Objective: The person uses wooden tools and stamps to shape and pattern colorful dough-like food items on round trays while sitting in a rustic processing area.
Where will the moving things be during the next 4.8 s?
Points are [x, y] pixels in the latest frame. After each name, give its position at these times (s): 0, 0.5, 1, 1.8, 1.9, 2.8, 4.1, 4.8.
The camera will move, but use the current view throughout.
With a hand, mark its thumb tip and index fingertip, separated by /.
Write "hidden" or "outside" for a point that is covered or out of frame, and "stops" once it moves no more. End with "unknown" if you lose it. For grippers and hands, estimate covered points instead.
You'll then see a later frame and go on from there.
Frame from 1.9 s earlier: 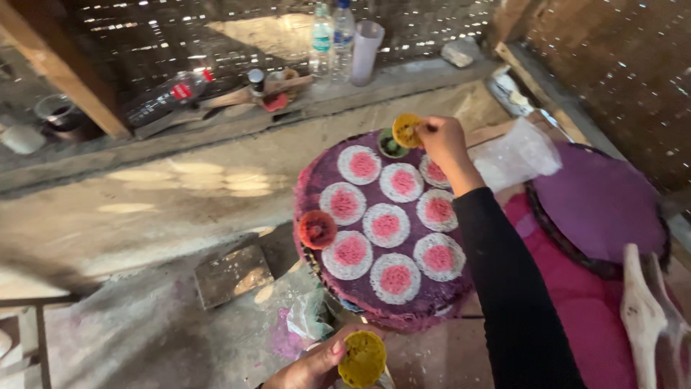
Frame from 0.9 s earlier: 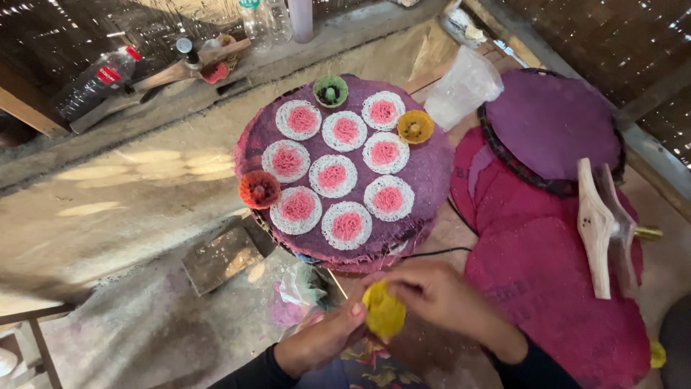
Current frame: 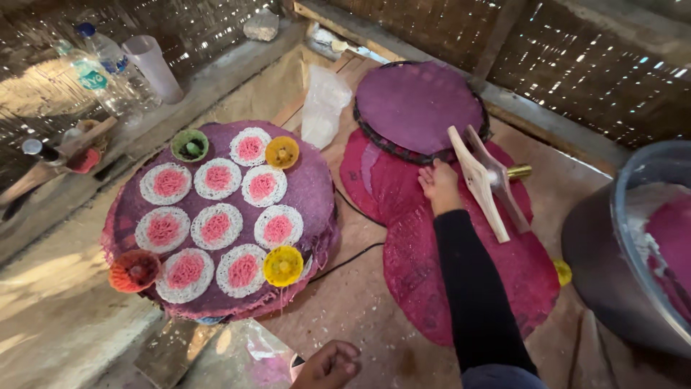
round woven tray with purple cloth: [420, 109] [429, 96] [430, 74] [466, 378] [467, 373] [476, 363] [480, 352] [465, 348]
thin white ring: hidden hidden hidden outside outside outside [415, 379] [415, 379]
wooden press barrel with brass nozzle: [498, 176] [498, 176] [498, 176] [498, 176] [498, 176] [498, 176] [521, 187] outside
wooden press plunger with pale handle: [476, 180] [476, 180] [476, 180] [476, 180] [476, 180] [476, 180] [500, 174] outside
left hand: [354, 365]/[355, 351] [347, 354]/[347, 346] [390, 376]/[392, 366] [394, 375]/[393, 360] [397, 374]/[393, 354] [398, 348]/[379, 340] [408, 375]/[404, 360] [408, 261]/[483, 248]
right hand: [434, 147]/[429, 150] [455, 100]/[446, 106] [491, 123]/[485, 133] outside outside outside [506, 207]/[533, 203] outside

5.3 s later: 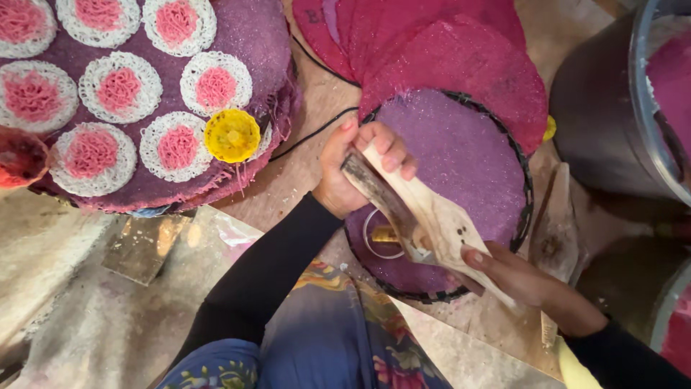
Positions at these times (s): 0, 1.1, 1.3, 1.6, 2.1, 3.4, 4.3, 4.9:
thin white ring: [387, 232] [387, 232] [387, 232] [387, 232] [387, 232] hidden [414, 255] [371, 219]
wooden press barrel with brass nozzle: [411, 230] [408, 222] [392, 224] [389, 230] [420, 204] [453, 240] [592, 282] [443, 223]
wooden press plunger with pale handle: [451, 229] [446, 228] [428, 227] [423, 231] [460, 206] [486, 241] [668, 289] [482, 230]
left hand: [348, 117]/[375, 152] [353, 134]/[361, 164] [332, 127]/[344, 160] [329, 134]/[341, 165] [438, 227]/[446, 200] [445, 259]/[453, 226] [431, 311]/[442, 302] [355, 135]/[389, 83]
right hand: [468, 251]/[453, 273] [453, 249]/[469, 261] [434, 246]/[446, 248] [435, 250]/[449, 269] [488, 225]/[449, 236] [449, 289]/[448, 274] [539, 307]/[541, 298] [485, 274]/[465, 266]

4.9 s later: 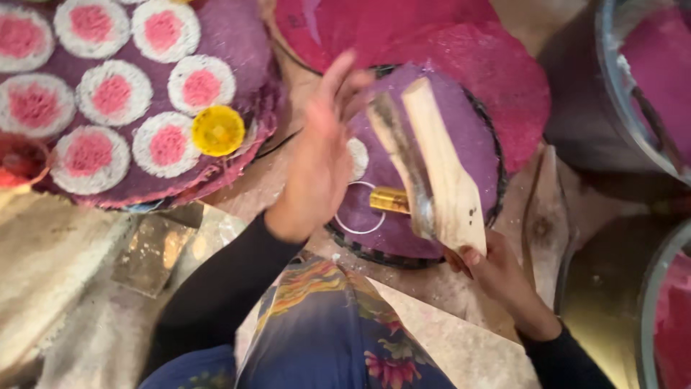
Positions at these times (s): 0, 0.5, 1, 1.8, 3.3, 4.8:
wooden press barrel with brass nozzle: [420, 202] [364, 208] [348, 205] [390, 215] [389, 232] [512, 217]
wooden press plunger with pale handle: [458, 205] [395, 199] [381, 199] [421, 210] [451, 282] [531, 107]
left hand: [312, 108]/[349, 62] [259, 110]/[293, 144] [265, 119]/[278, 151] [313, 119]/[364, 136] [461, 265]/[465, 249] [503, 194]/[508, 145]
right hand: [467, 252]/[451, 249] [426, 202]/[428, 236] [404, 201]/[414, 231] [435, 220]/[448, 246] [541, 216]/[540, 154] [646, 119]/[662, 121]

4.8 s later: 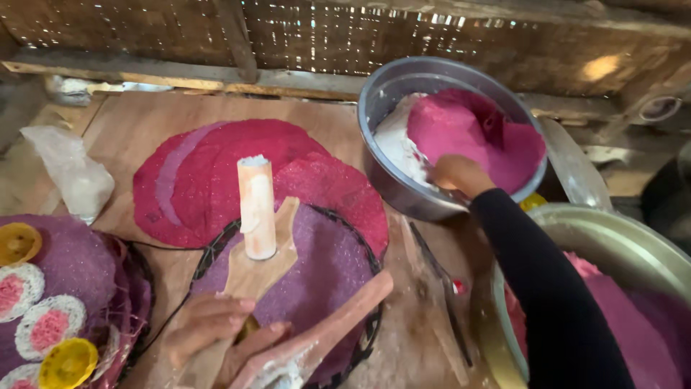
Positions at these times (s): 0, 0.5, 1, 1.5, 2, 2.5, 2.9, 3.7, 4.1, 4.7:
wooden press barrel with brass nozzle: [283, 367] [323, 290] [329, 308] [286, 309] [310, 287] [230, 256] [239, 257] [111, 314] [187, 360] outside
wooden press plunger with pale handle: [259, 268] [248, 248] [262, 255] [247, 249] [254, 245] [180, 232] [189, 232] [261, 372] [364, 325] outside
long knife with brown handle: [437, 175] [448, 120] [443, 142] [447, 163] [395, 283] [383, 303] [322, 287] [417, 189] stops
left hand: [281, 341]/[238, 318] [274, 299]/[257, 288] [288, 311]/[280, 301] [301, 289]/[268, 270] [317, 279]/[313, 264] [255, 256]/[236, 246] [261, 252]/[238, 239] [187, 316]/[198, 296] [231, 383]/[225, 354] outside
right hand: [430, 178]/[443, 172] [423, 118]/[427, 120] [416, 146]/[410, 144] [468, 169]/[459, 160] [429, 324]/[408, 288] [419, 360]/[414, 329] [334, 332]/[332, 311] [333, 309]/[322, 285] [355, 350]/[347, 290] outside/[289, 366]

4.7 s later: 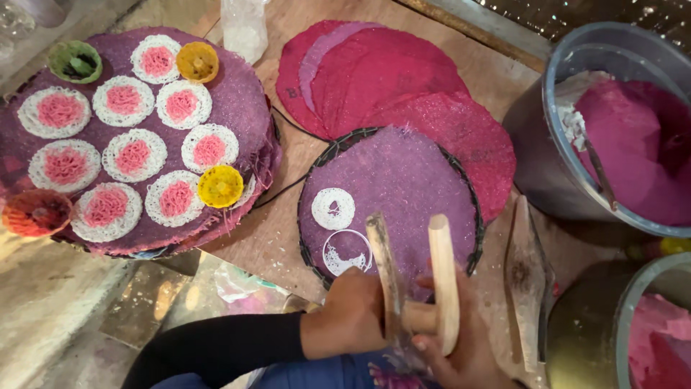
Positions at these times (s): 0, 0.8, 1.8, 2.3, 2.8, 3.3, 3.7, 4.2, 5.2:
round woven tray with purple cloth: [390, 216] [384, 217] [404, 244] [411, 233] stops
wooden press barrel with brass nozzle: [393, 308] [484, 137] [493, 285] [421, 181] [383, 179] [386, 178] [381, 165] [381, 187] [343, 188]
wooden press plunger with pale handle: [445, 303] [518, 143] [534, 309] [483, 185] [416, 163] [413, 161] [409, 153] [412, 173] [363, 164]
left hand: [410, 330]/[399, 305] [314, 268]/[291, 239] [367, 137]/[344, 132] [339, 29]/[413, 33] [313, 99]/[333, 108] [310, 115]/[324, 125] [307, 101]/[319, 120] [269, 99]/[317, 87] [372, 185]/[357, 150]
right hand: [411, 342]/[450, 268] [484, 182]/[474, 167] [477, 348]/[469, 321] [511, 226]/[461, 227] [446, 188]/[435, 192] [443, 185]/[448, 200] [428, 180]/[435, 182] [430, 186]/[436, 202] [362, 219]/[357, 192]

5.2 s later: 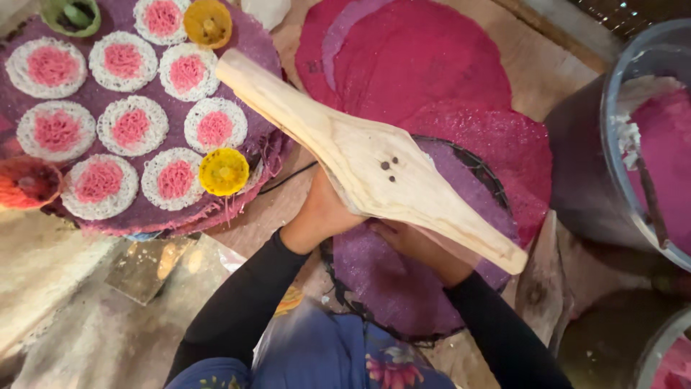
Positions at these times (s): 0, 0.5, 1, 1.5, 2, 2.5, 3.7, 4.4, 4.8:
wooden press barrel with brass nozzle: [356, 194] [349, 196] [345, 199] [342, 210] [407, 253] [374, 254] [374, 241] [394, 240] [386, 216]
wooden press plunger with pale handle: [383, 170] [384, 176] [380, 179] [376, 191] [462, 255] [408, 247] [405, 237] [426, 234] [422, 213]
left hand: [390, 196]/[379, 153] [385, 204]/[377, 162] [381, 203]/[371, 159] [380, 220]/[368, 172] [403, 290]/[417, 230] [287, 165]/[308, 194] [294, 162]/[304, 190] [286, 149]/[333, 167] [415, 236]/[411, 206]
right hand: [373, 226]/[371, 195] [424, 185]/[383, 170] [391, 169]/[379, 188] [367, 276]/[393, 230] [476, 330]/[438, 284] [439, 265]/[434, 282] [421, 258]/[447, 261] [442, 258]/[467, 279] [449, 247]/[425, 246]

